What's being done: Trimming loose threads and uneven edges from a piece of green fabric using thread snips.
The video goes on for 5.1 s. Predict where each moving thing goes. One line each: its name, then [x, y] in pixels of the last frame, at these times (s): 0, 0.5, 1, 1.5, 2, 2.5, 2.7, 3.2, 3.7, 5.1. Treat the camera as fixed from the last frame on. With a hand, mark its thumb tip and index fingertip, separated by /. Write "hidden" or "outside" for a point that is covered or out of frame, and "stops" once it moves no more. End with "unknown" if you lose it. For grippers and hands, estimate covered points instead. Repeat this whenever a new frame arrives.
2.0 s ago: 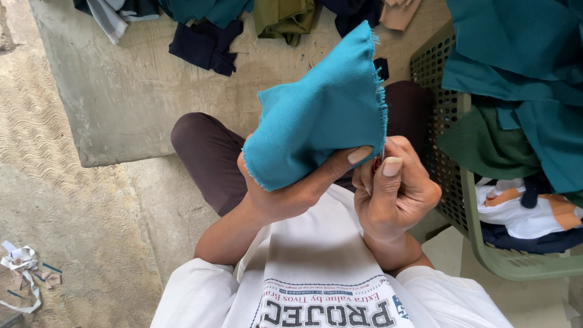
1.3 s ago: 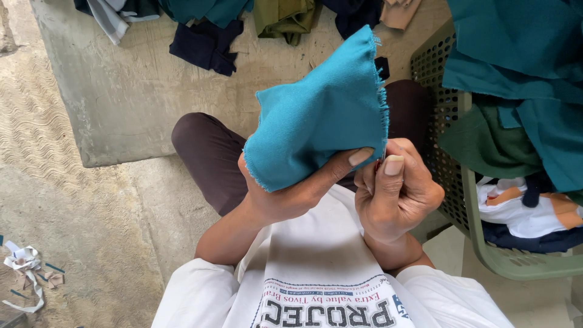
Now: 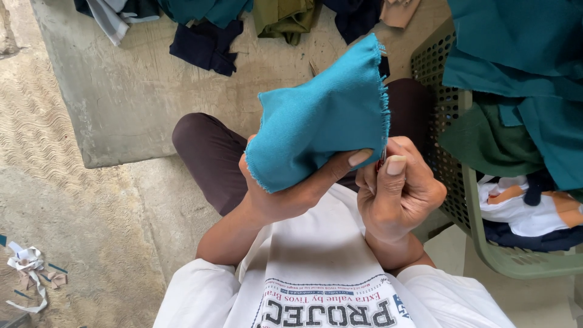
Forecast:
teal fabric piece: [323, 118] [326, 120] [329, 122] [327, 124] [318, 109] [317, 141] [311, 128] [297, 111] [284, 104] [291, 111]
red-handled thread snips: [382, 160] [383, 161] [385, 160] [384, 161] [397, 159] [373, 159] [379, 157] [382, 153] [358, 150] [358, 156]
left hand: [351, 159]/[331, 128] [354, 158]/[329, 122] [356, 161]/[332, 129] [355, 168]/[338, 133] [347, 155]/[334, 128] [276, 144]/[287, 156] [325, 148]/[330, 134] [333, 146]/[320, 118] [316, 139]/[299, 121] [324, 149]/[307, 117]
right hand: [393, 163]/[373, 148] [396, 163]/[382, 137] [399, 161]/[377, 143] [398, 163]/[377, 138] [364, 166]/[373, 139] [336, 151]/[346, 152] [345, 147]/[352, 146] [357, 144]/[355, 133] [396, 156]/[365, 118] [363, 167]/[360, 144]

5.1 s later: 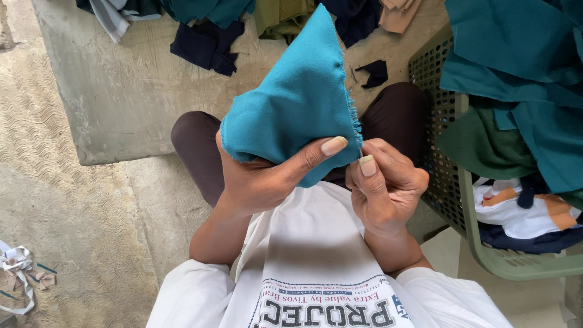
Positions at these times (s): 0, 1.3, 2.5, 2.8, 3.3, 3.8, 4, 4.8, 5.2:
teal fabric piece: [297, 109] [308, 111] [312, 111] [313, 112] [316, 113] [318, 115] stops
red-handled thread snips: [361, 157] [369, 153] [371, 155] [372, 154] [374, 154] stops
left hand: [328, 148]/[313, 116] [340, 151]/[329, 132] [345, 151]/[334, 132] [343, 153]/[332, 134] [346, 154]/[335, 135] [350, 155]/[339, 136] stops
right hand: [365, 167]/[362, 145] [373, 165]/[371, 144] [375, 168]/[373, 140] [376, 165]/[370, 143] [378, 166]/[370, 147] [380, 169]/[380, 142] stops

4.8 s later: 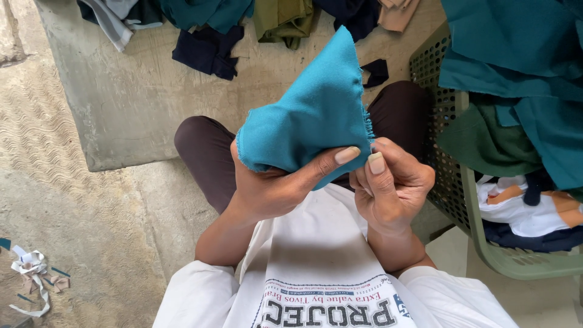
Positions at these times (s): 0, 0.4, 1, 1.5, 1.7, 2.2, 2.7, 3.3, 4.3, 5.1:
teal fabric piece: [312, 117] [311, 116] [312, 116] [314, 117] [313, 116] [317, 119] [319, 120] [322, 116] [298, 131] [273, 131]
red-handled thread snips: [372, 153] [372, 155] [373, 156] [373, 152] [375, 154] [374, 151] [375, 152] [375, 152] [387, 154] [369, 145]
left hand: [342, 157]/[332, 139] [342, 157]/[331, 136] [344, 158]/[333, 137] [344, 158]/[332, 139] [345, 156]/[331, 137] [345, 161]/[334, 142] [346, 162]/[333, 146] [347, 159]/[333, 134] [330, 143]/[337, 116] [319, 132]/[310, 109]
right hand: [374, 166]/[369, 147] [375, 169]/[372, 144] [378, 171]/[375, 143] [377, 165]/[374, 143] [379, 168]/[379, 143] [377, 167]/[377, 141] [379, 166]/[377, 144] [380, 167]/[376, 142] [347, 140]/[355, 137] [381, 145]/[364, 108]

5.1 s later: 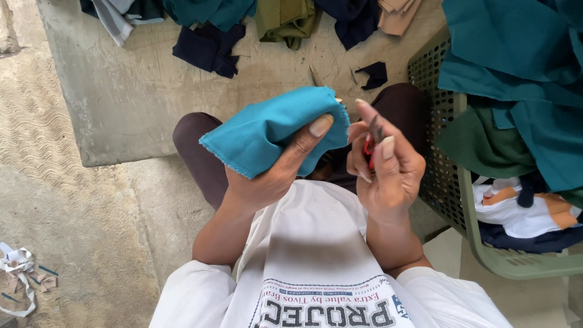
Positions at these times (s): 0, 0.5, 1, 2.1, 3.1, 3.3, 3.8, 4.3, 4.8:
teal fabric piece: [277, 129] [279, 134] [282, 133] [288, 136] [293, 137] stops
red-handled thread snips: [372, 144] [355, 153] [357, 151] [364, 149] [369, 150] stops
left hand: [323, 131]/[315, 107] [324, 136]/[318, 117] [326, 140]/[320, 120] [340, 142]/[341, 116] [345, 148]/[346, 129] [346, 152]/[346, 127] [343, 152]/[343, 130] [345, 149]/[343, 129] [343, 153]/[343, 134]
right hand: [384, 144]/[367, 107] [363, 161]/[355, 135] [366, 159]/[359, 136] [370, 158]/[363, 138] [374, 158]/[368, 138] [376, 163]/[373, 137] [376, 163]/[372, 139] [378, 164]/[372, 139] [378, 162]/[368, 142]

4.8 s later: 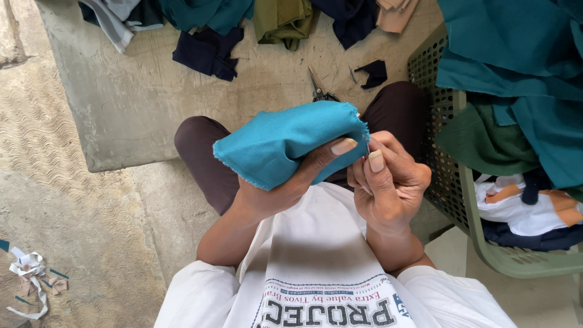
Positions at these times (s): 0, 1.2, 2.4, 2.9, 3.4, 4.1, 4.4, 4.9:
teal fabric piece: [290, 139] [292, 140] [296, 142] [298, 143] [296, 142] [297, 142] [301, 142] [302, 139]
left hand: [339, 154]/[338, 135] [342, 152]/[341, 132] [347, 157]/[348, 137] [352, 155]/[353, 135] [346, 156]/[347, 137] [349, 157]/[349, 135] [352, 155]/[353, 135] [348, 151]/[346, 128]
right hand: [374, 162]/[364, 143] [377, 165]/[371, 139] [379, 164]/[372, 137] [380, 164]/[374, 139] [378, 165]/[371, 142] [380, 166]/[377, 137] [380, 162]/[371, 140] [381, 164]/[377, 133]

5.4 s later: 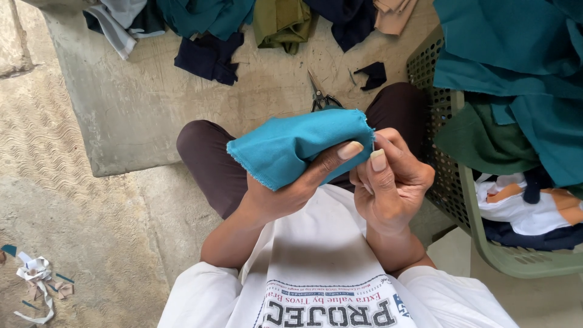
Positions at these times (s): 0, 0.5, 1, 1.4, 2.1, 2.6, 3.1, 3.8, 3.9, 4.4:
teal fabric piece: [300, 142] [301, 142] [305, 136] [307, 133] [307, 127] [301, 136] [289, 139] [268, 142] [266, 144] [279, 145]
red-handled thread snips: [373, 149] [376, 149] [374, 153] [368, 155] [386, 156] [394, 150] [397, 149] [340, 172] [335, 175] [360, 168]
left hand: [349, 153]/[348, 133] [351, 154]/[348, 135] [346, 161]/[347, 144] [350, 152]/[348, 128] [344, 154]/[338, 138] [336, 144]/[330, 115] [313, 155]/[301, 125] [287, 154]/[286, 159] [283, 158]/[285, 142] [294, 152]/[294, 135]
right hand: [377, 162]/[375, 137] [380, 163]/[378, 136] [377, 164]/[376, 136] [368, 166]/[366, 137] [355, 160]/[359, 140] [364, 141]/[362, 137] [365, 140]/[360, 136] [357, 165]/[336, 141] [350, 168]/[325, 146] [329, 158]/[336, 149]

